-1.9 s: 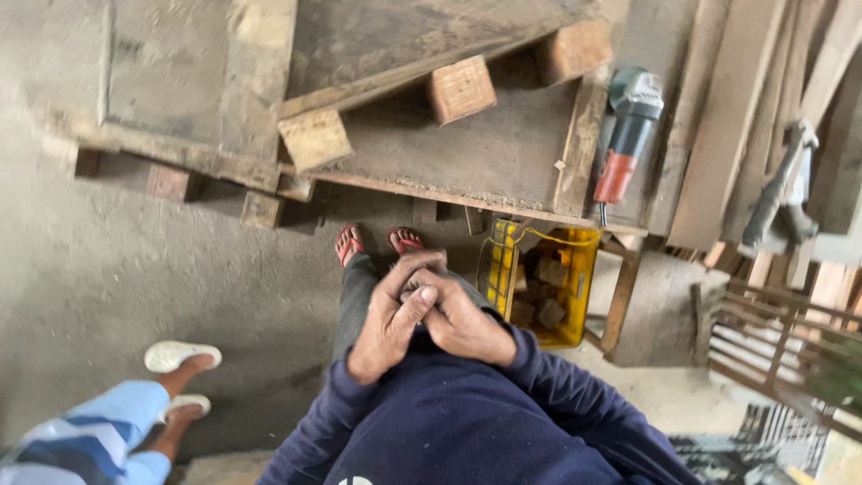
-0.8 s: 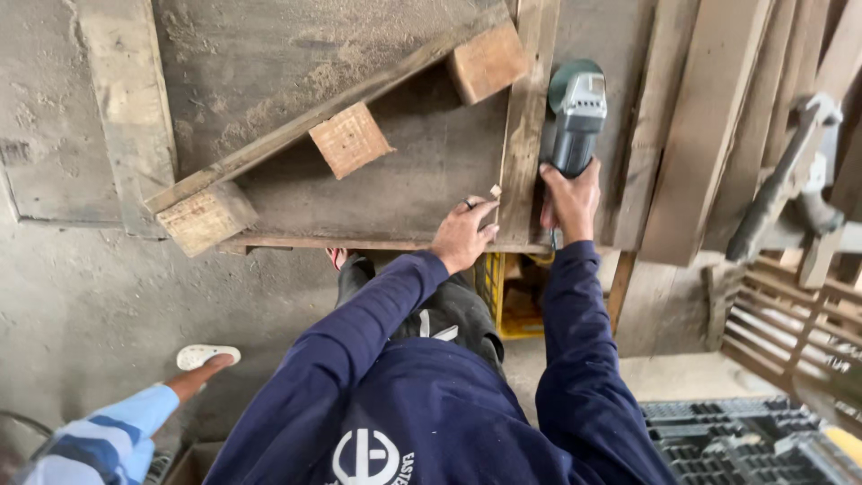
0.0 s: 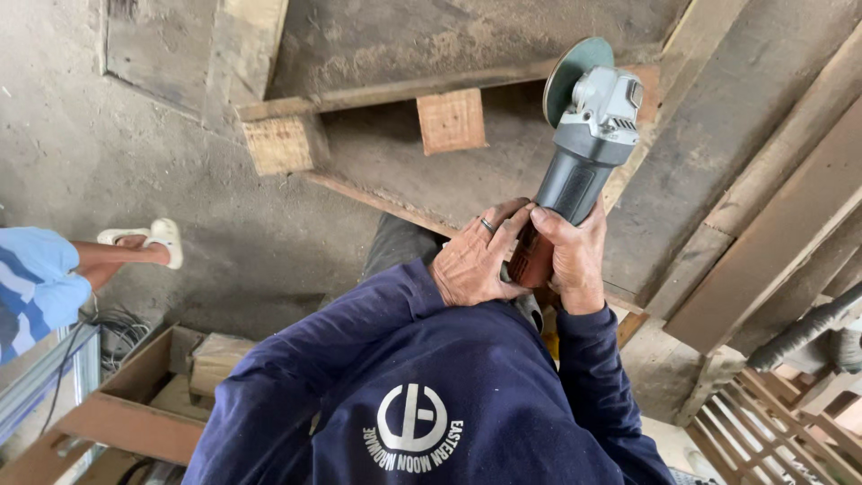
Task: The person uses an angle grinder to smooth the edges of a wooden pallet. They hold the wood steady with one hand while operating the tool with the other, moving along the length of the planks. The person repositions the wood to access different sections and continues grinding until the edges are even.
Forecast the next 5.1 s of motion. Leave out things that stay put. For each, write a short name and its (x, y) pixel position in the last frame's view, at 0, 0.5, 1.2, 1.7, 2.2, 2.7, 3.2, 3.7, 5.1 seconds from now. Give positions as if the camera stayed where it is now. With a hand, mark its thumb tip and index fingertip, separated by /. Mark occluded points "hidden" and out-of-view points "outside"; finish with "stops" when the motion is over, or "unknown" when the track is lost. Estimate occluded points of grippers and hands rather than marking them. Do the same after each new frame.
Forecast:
grey and red angle grinder: (576, 168) (539, 109) (548, 122) (554, 142) (493, 184) (475, 171) (474, 169) (487, 158) (452, 145)
left hand: (530, 290)/(528, 202) (475, 243)/(481, 163) (506, 257)/(500, 177) (518, 275)/(509, 193) (528, 217)/(533, 211) (512, 200)/(517, 192) (516, 201)/(519, 188) (522, 191)/(526, 186) (489, 167)/(499, 157)
right hand: (538, 209)/(563, 179) (498, 156)/(533, 138) (511, 163)/(545, 143) (520, 184)/(557, 155) (489, 241)/(512, 206) (482, 252)/(515, 177) (478, 249)/(506, 174) (486, 240)/(520, 178) (469, 219)/(500, 139)

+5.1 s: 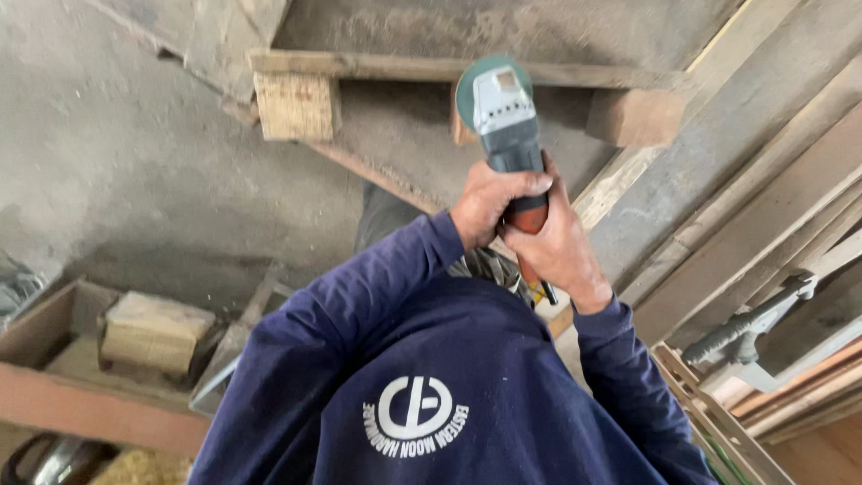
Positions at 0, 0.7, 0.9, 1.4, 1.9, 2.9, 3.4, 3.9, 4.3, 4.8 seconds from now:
grey and red angle grinder: (513, 155) (569, 148) (584, 143) (691, 155) (682, 170) (697, 164) (694, 193) (691, 183) (680, 165) (672, 183)
left hand: (540, 180)/(546, 170) (596, 186)/(597, 167) (617, 179)/(616, 165) (714, 189)/(711, 177) (705, 210)/(702, 197) (719, 198)/(711, 192) (723, 224)/(713, 214) (716, 216)/(707, 214) (703, 202)/(701, 192) (707, 216)/(702, 198)
right hand: (507, 228)/(547, 153) (550, 221)/(604, 158) (563, 214)/(620, 153) (650, 210)/(721, 165) (655, 232)/(705, 179) (670, 221)/(702, 182) (668, 251)/(712, 200) (665, 240)/(710, 192) (659, 233)/(699, 186) (652, 249)/(693, 189)

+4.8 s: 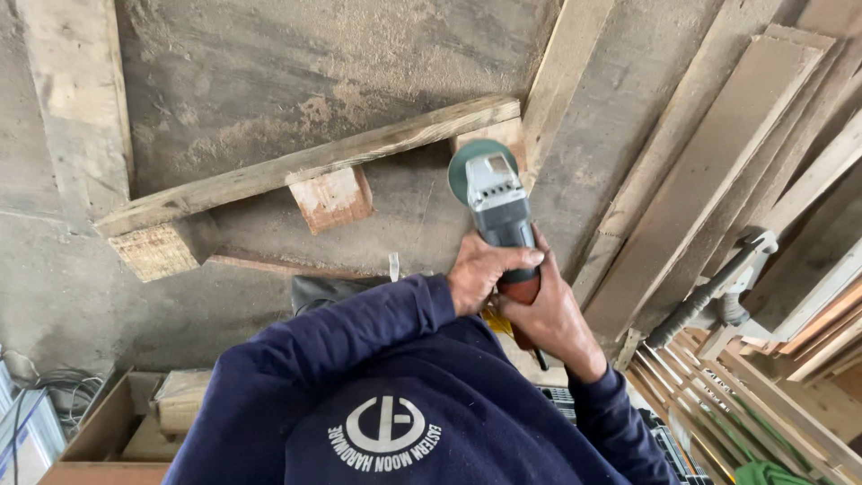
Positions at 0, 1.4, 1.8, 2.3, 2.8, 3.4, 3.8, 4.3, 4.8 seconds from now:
grey and red angle grinder: (505, 226) (513, 227) (530, 241) (544, 215) (544, 222) (511, 242) (511, 246) (534, 241) (543, 239)
left hand: (538, 257)/(534, 236) (539, 264)/(541, 251) (560, 272)/(559, 257) (570, 251)/(569, 244) (568, 258)/(568, 248) (536, 278)/(539, 254) (537, 283)/(541, 261) (559, 279)/(563, 255) (572, 271)/(573, 256)
right hand: (502, 296)/(538, 221) (507, 303)/(549, 246) (518, 309)/(556, 244) (528, 287)/(568, 223) (525, 294)/(564, 230) (501, 303)/(547, 241) (504, 307)/(547, 245) (518, 301)/(567, 239) (530, 307)/(566, 242)

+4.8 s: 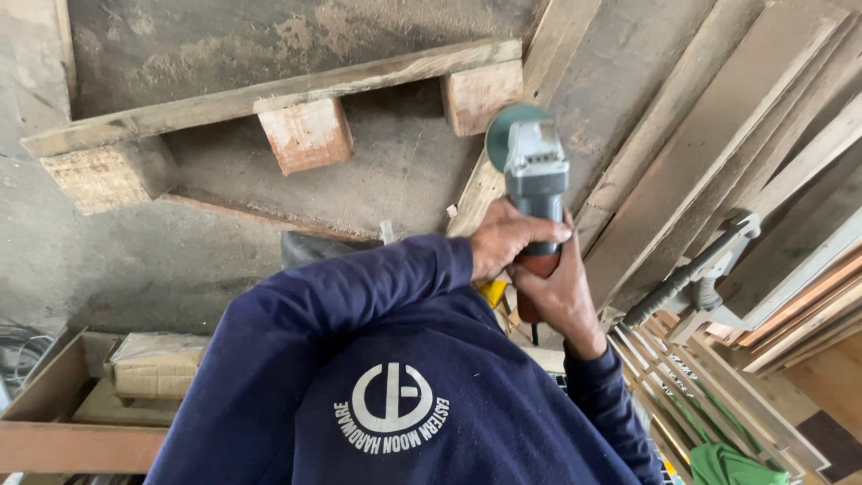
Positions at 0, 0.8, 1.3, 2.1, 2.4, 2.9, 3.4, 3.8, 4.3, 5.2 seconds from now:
grey and red angle grinder: (535, 197) (504, 182) (514, 195) (538, 186) (516, 154) (374, 151) (316, 183) (326, 211) (303, 223) (320, 245)
left hand: (562, 232)/(564, 218) (532, 217)/(532, 209) (542, 232)/(546, 219) (565, 222)/(563, 219) (547, 192)/(550, 173) (411, 182)/(413, 156) (350, 214)/(358, 189) (348, 246)/(355, 225) (328, 260)/(336, 237) (345, 279)/(353, 256)
right hand: (515, 268)/(558, 203) (490, 254)/(528, 192) (493, 263)/(533, 198) (516, 255)/(546, 194) (498, 230)/(544, 153) (390, 234)/(410, 138) (344, 264)/(356, 169) (345, 283)/(372, 202) (318, 295)/(348, 215) (320, 316)/(351, 236)

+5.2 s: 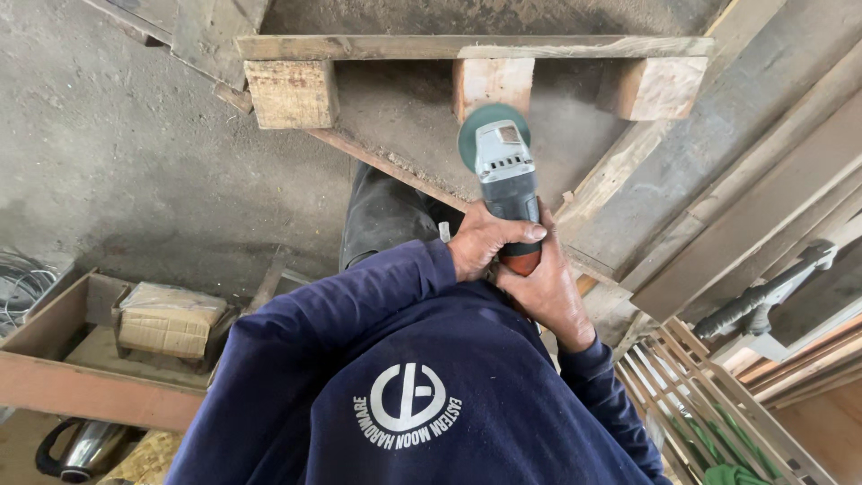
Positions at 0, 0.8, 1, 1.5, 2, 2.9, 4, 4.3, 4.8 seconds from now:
grey and red angle grinder: (509, 197) (541, 187) (530, 187) (541, 180) (538, 193) (533, 198) (543, 190) (532, 175) (389, 133)
left hand: (538, 231)/(543, 212) (567, 224)/(566, 208) (559, 222)/(560, 208) (570, 219)/(567, 203) (564, 230)/(563, 207) (557, 236)/(559, 216) (569, 227)/(571, 206) (559, 209)/(559, 186) (417, 172)/(426, 154)
right hand: (492, 267)/(537, 194) (518, 255)/(564, 192) (514, 256)/(556, 193) (520, 254)/(573, 196) (518, 262)/(556, 200) (511, 260)/(557, 196) (530, 258)/(566, 192) (510, 247)/(541, 175) (386, 219)/(424, 136)

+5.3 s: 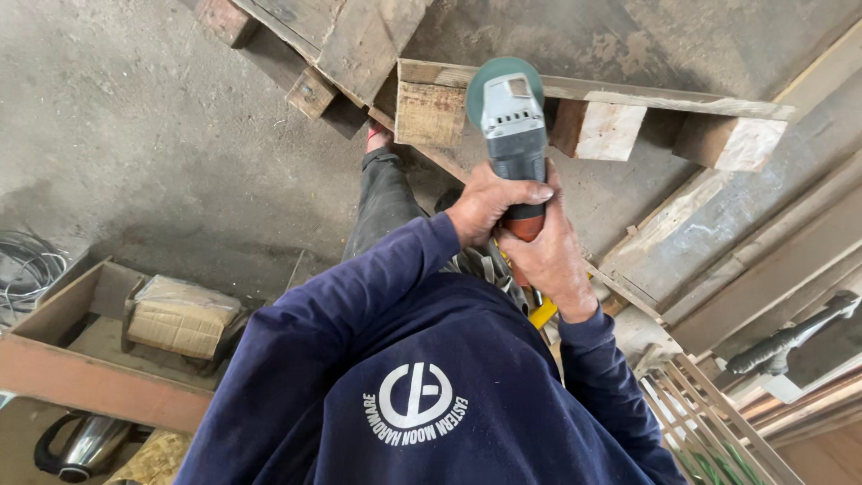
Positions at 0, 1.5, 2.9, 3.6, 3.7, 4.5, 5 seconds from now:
grey and red angle grinder: (517, 155) (457, 147) (462, 147) (410, 55) (420, 69) (388, 214) (319, 201)
left hand: (545, 194)/(549, 179) (489, 176)/(491, 159) (484, 177)/(478, 144) (417, 218)/(379, 134) (423, 226)/(390, 144) (401, 259)/(411, 224) (320, 236)/(330, 199)
right hand: (497, 229)/(549, 157) (461, 228)/(495, 142) (448, 228)/(477, 161) (380, 132)/(428, 48) (386, 146)/(431, 64) (390, 277)/(402, 209) (312, 253)/(343, 197)

